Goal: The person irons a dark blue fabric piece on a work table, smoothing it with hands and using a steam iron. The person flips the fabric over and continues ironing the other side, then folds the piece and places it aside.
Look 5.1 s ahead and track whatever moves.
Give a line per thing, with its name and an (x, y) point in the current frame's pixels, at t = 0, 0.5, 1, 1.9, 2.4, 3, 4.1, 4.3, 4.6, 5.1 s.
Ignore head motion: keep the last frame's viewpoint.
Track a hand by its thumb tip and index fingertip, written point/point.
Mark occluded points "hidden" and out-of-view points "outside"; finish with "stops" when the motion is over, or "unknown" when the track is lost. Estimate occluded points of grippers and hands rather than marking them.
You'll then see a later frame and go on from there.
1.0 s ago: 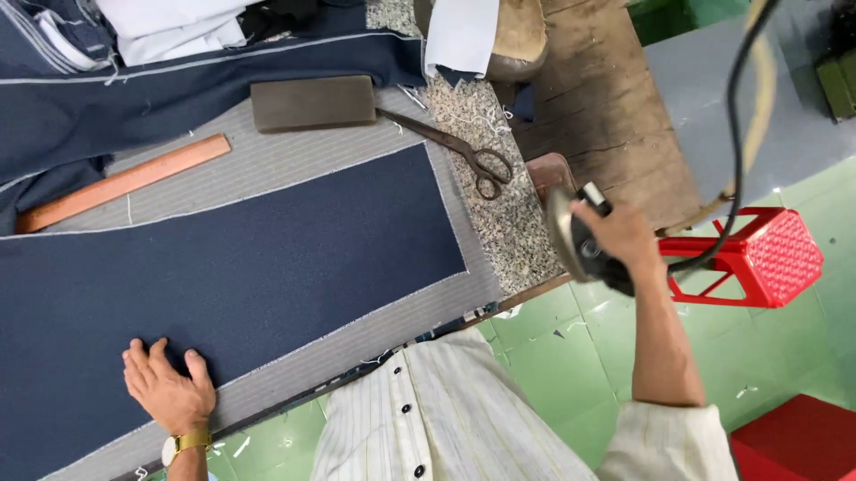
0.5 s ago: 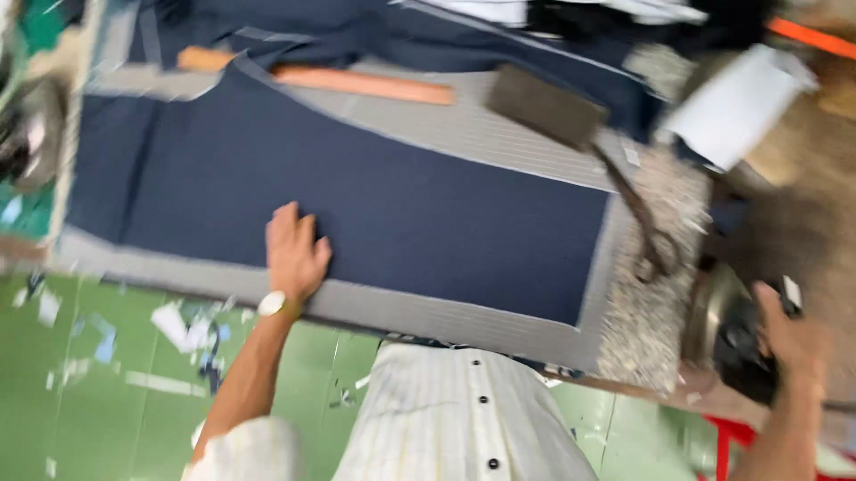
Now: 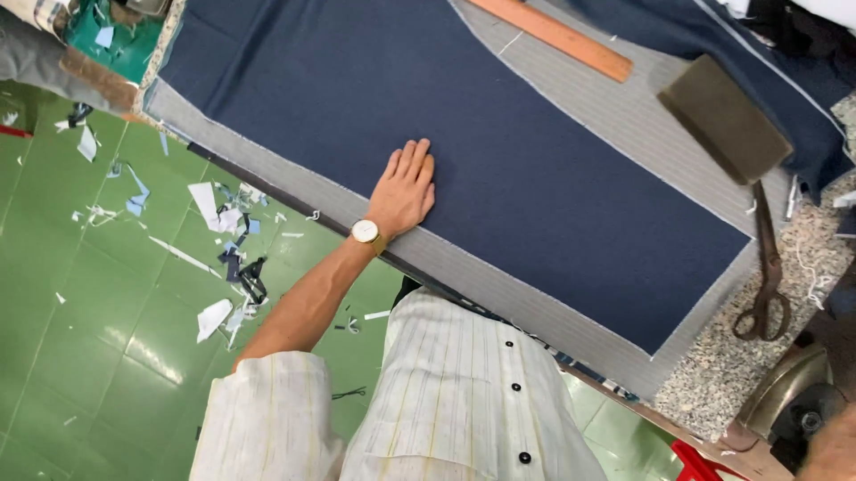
steam iron with black handle: (800, 408) (783, 412) stops
dark blue trouser fabric panel: (448, 147) (448, 147) (448, 147) (448, 147) (448, 147) (433, 138) (434, 142) (434, 142) (435, 141) (429, 138)
left hand: (433, 185)/(432, 155) (426, 186)/(423, 157) (355, 169)/(352, 153) (402, 215)/(408, 192) (403, 214)/(408, 193) (404, 212)/(408, 191) (404, 216)/(407, 190) (403, 216)/(406, 190) (402, 226)/(411, 187) (250, 140)/(251, 107)
right hand: (824, 394)/(835, 405) (596, 325)/(604, 319) (601, 326)/(605, 321) (601, 321)/(606, 320) (602, 323)/(606, 321) (600, 324)/(605, 321) (605, 313)/(609, 310) (607, 313)/(608, 308) (616, 310)/(618, 307) (652, 298)/(655, 295)

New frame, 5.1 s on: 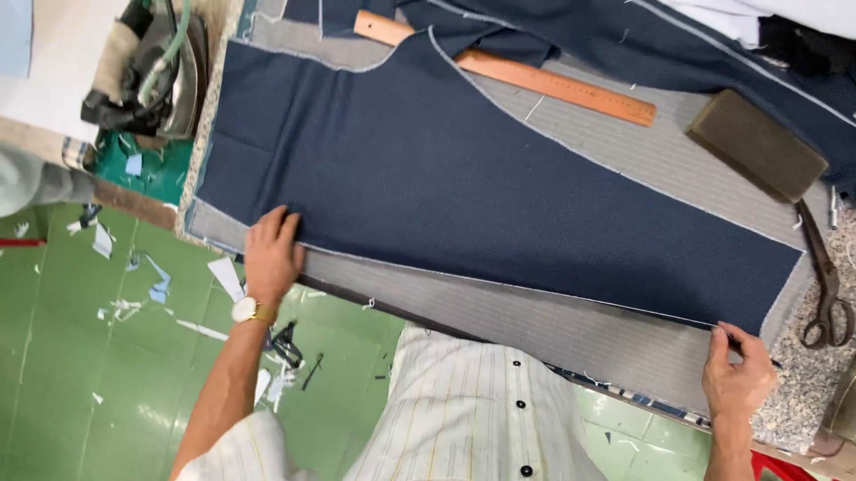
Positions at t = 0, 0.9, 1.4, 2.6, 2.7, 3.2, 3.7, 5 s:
dark blue trouser fabric panel: (461, 200) (451, 260) (465, 241) (427, 218) (425, 220) (448, 221) (458, 222) (607, 25)
left hand: (301, 245)/(298, 215) (191, 254)/(189, 263) (254, 136)/(251, 137) (303, 145)/(290, 154) (325, 180)/(306, 204) (357, 205)/(356, 231) (352, 215)/(342, 177) (364, 43)/(369, 45)
right hand: (723, 329)/(725, 325) (685, 405)/(686, 398) (720, 322)/(727, 323) (775, 359)/(740, 383) (744, 374)/(703, 391) (697, 340)/(684, 355) (714, 333)/(716, 322) (800, 187)/(790, 187)

